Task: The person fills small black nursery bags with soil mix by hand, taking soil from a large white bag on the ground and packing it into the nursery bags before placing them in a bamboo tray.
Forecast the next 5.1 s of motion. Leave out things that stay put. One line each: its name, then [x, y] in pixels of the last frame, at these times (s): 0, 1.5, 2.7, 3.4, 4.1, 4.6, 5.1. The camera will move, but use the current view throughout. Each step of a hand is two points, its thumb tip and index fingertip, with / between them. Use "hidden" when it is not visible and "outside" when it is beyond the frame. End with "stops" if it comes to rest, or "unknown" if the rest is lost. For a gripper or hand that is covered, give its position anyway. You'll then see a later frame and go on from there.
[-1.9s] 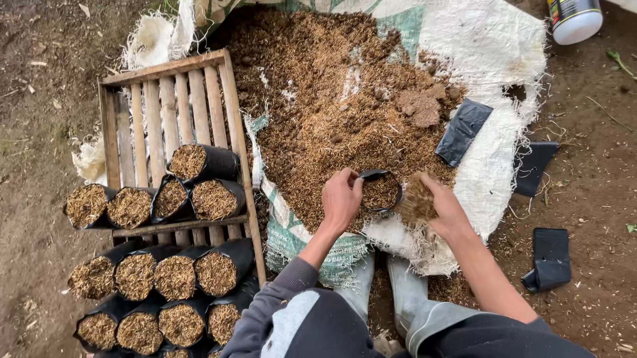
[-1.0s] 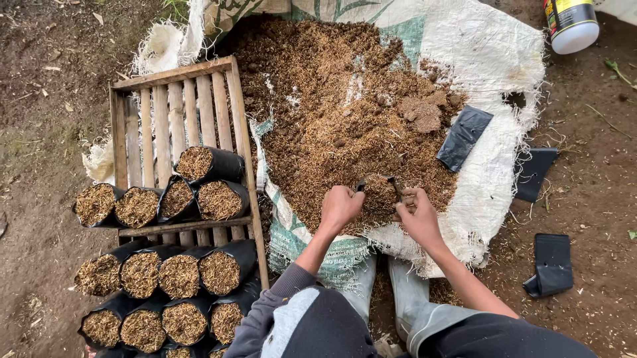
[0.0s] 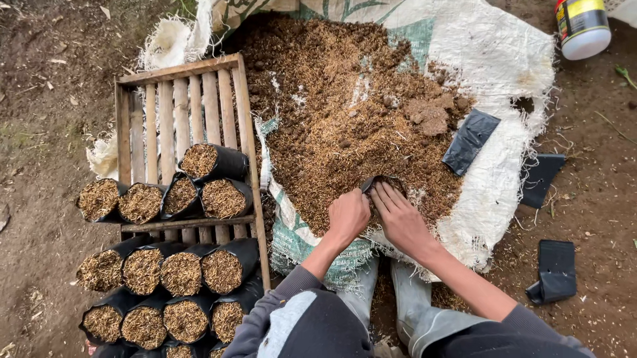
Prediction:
left hand: [366, 200]/[362, 209] [371, 202]/[362, 210] [389, 196]/[368, 179] [385, 197]/[367, 177] [377, 186]/[374, 178] [378, 194]/[369, 180] [383, 206]/[375, 217]
right hand: [375, 211]/[372, 195] [404, 236]/[399, 227] [381, 193]/[401, 176] [380, 185]/[386, 174] [380, 181]/[373, 174] [393, 179]/[391, 166] [386, 204]/[405, 185]

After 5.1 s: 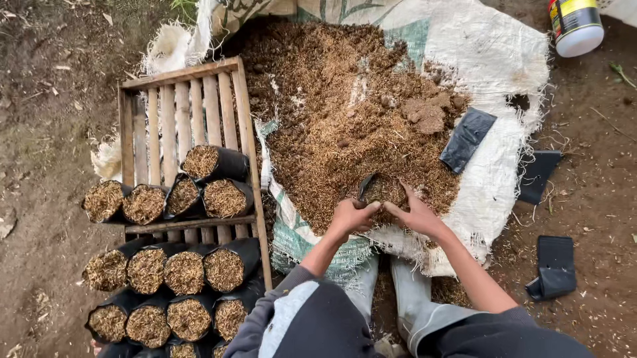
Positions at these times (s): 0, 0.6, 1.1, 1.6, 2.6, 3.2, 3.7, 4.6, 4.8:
soil-filled black nursery bag: [383, 194] [381, 190] [378, 191] [380, 191] [376, 189] [207, 101] [218, 110] [217, 119] [219, 118]
left hand: [381, 204]/[372, 215] [373, 206]/[375, 215] [371, 211]/[371, 225] [373, 213]/[375, 224] [355, 186]/[357, 188] [196, 116]/[211, 121] [215, 141]/[207, 142] [207, 136]/[179, 116] [205, 132]/[194, 91]
right hand: [382, 202]/[402, 184] [386, 201]/[390, 212] [380, 204]/[399, 185] [369, 188]/[384, 175] [393, 191]/[396, 206] [397, 209]/[396, 206] [395, 212]/[394, 210] [397, 218]/[396, 215] [398, 217]/[398, 216]

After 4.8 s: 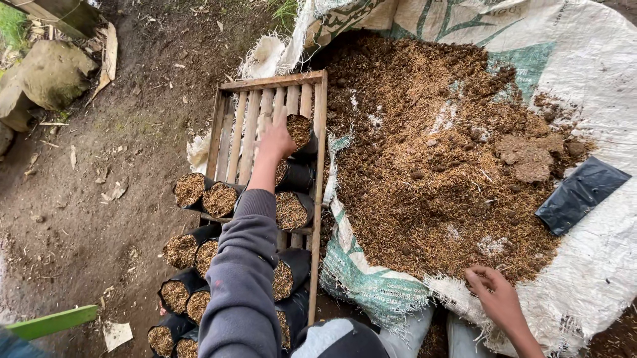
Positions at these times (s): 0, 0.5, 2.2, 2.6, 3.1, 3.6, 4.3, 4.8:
left hand: [285, 147]/[283, 107] [350, 116]/[343, 96] [342, 201]/[338, 204] [393, 201]/[367, 185] [435, 219]/[424, 208] [408, 199]/[409, 187] [498, 250]/[508, 229] [508, 269]/[507, 262]
right hand: [468, 273]/[468, 269] [468, 269]/[473, 261] [478, 248]/[495, 228] [441, 243]/[441, 226] [467, 199]/[475, 194] [505, 171]/[517, 144] [490, 232]/[490, 216] [502, 238]/[496, 233]

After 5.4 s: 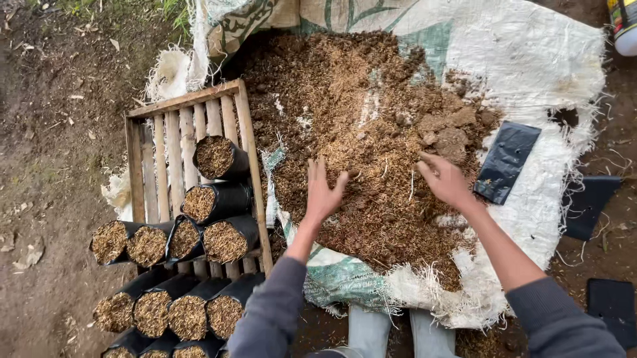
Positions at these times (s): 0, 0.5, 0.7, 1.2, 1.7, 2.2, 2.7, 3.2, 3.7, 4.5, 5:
black plastic nursery bag: [507, 162] [507, 162] [507, 162] [506, 158] [437, 206] [449, 223] [396, 206] [419, 222] [424, 216] [421, 230] [406, 216]
left hand: [350, 175]/[326, 158] [367, 223]/[368, 194] [373, 215]/[373, 192] [405, 231]/[405, 219] [434, 224]/[427, 212] [404, 233]/[399, 236] [386, 219]/[390, 229] [415, 239]/[414, 235] [392, 238]/[402, 229] [411, 250]/[397, 236] [389, 237]/[391, 236]
right hand: [416, 164]/[419, 153] [408, 215]/[407, 201] [437, 209]/[444, 196] [488, 197]/[494, 183] [442, 211]/[440, 209] [515, 225]/[514, 216] [415, 225]/[422, 205] [433, 209]/[422, 204] [451, 204]/[450, 190] [429, 235]/[426, 220] [423, 227]/[436, 216]

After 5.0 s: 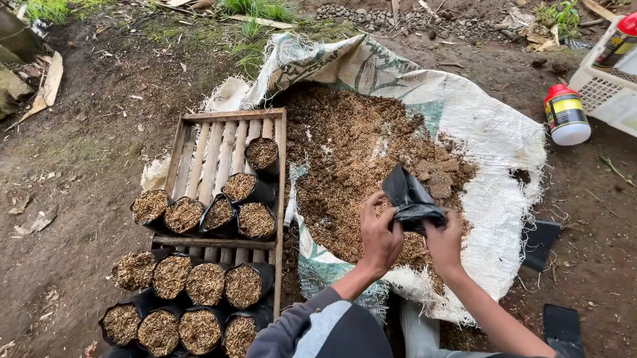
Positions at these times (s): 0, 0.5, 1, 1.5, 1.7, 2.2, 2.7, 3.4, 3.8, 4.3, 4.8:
black plastic nursery bag: [411, 201] [409, 222] [418, 218] [408, 227] [404, 220] [359, 209] [364, 211] [390, 212] [398, 216] [394, 225] [401, 223]
left hand: [398, 214]/[399, 214] [398, 220]/[399, 215] [415, 232]/[406, 227] [380, 231]/[376, 225] [376, 227]/[378, 217] [350, 215]/[348, 219] [351, 213]/[347, 212] [377, 214]/[372, 213] [394, 226]/[389, 229] [378, 232]/[379, 239] [383, 225]/[378, 228]
right hand: [421, 216]/[431, 210] [424, 222]/[426, 209] [426, 223]/[429, 212] [434, 234]/[430, 218] [419, 229]/[425, 209] [413, 260]/[412, 254] [410, 224]/[407, 220] [388, 254]/[396, 232] [422, 216]/[414, 219] [412, 227]/[420, 213] [407, 230]/[414, 218]

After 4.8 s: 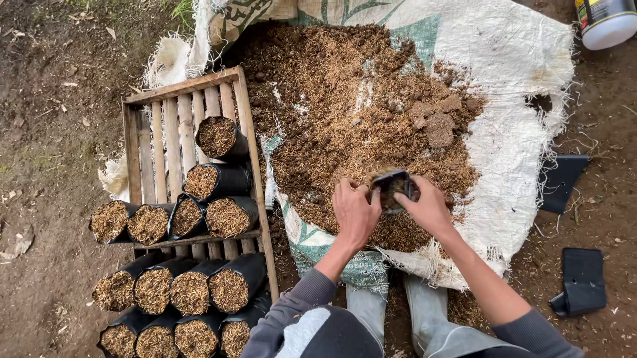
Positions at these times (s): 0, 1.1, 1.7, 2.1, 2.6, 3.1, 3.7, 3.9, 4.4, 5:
black plastic nursery bag: [393, 190] [370, 196] [381, 191] [387, 192] [405, 212] [409, 216] [409, 216] [412, 208] [428, 197] [424, 201]
left hand: [372, 196]/[368, 200] [354, 198]/[355, 201] [375, 201]/[377, 210] [374, 199]/[368, 199] [388, 224]/[381, 225] [393, 230]/[385, 227] [394, 227]/[388, 233] [409, 216]/[405, 217] [411, 208]/[399, 199] [407, 219]/[400, 215]
right hand: [401, 196]/[409, 180] [373, 222]/[393, 196] [407, 186]/[398, 193] [398, 199]/[408, 188] [417, 216]/[426, 209] [402, 238]/[396, 233] [406, 238]/[405, 238] [413, 231]/[409, 224] [420, 213]/[425, 207] [421, 216]/[421, 207]

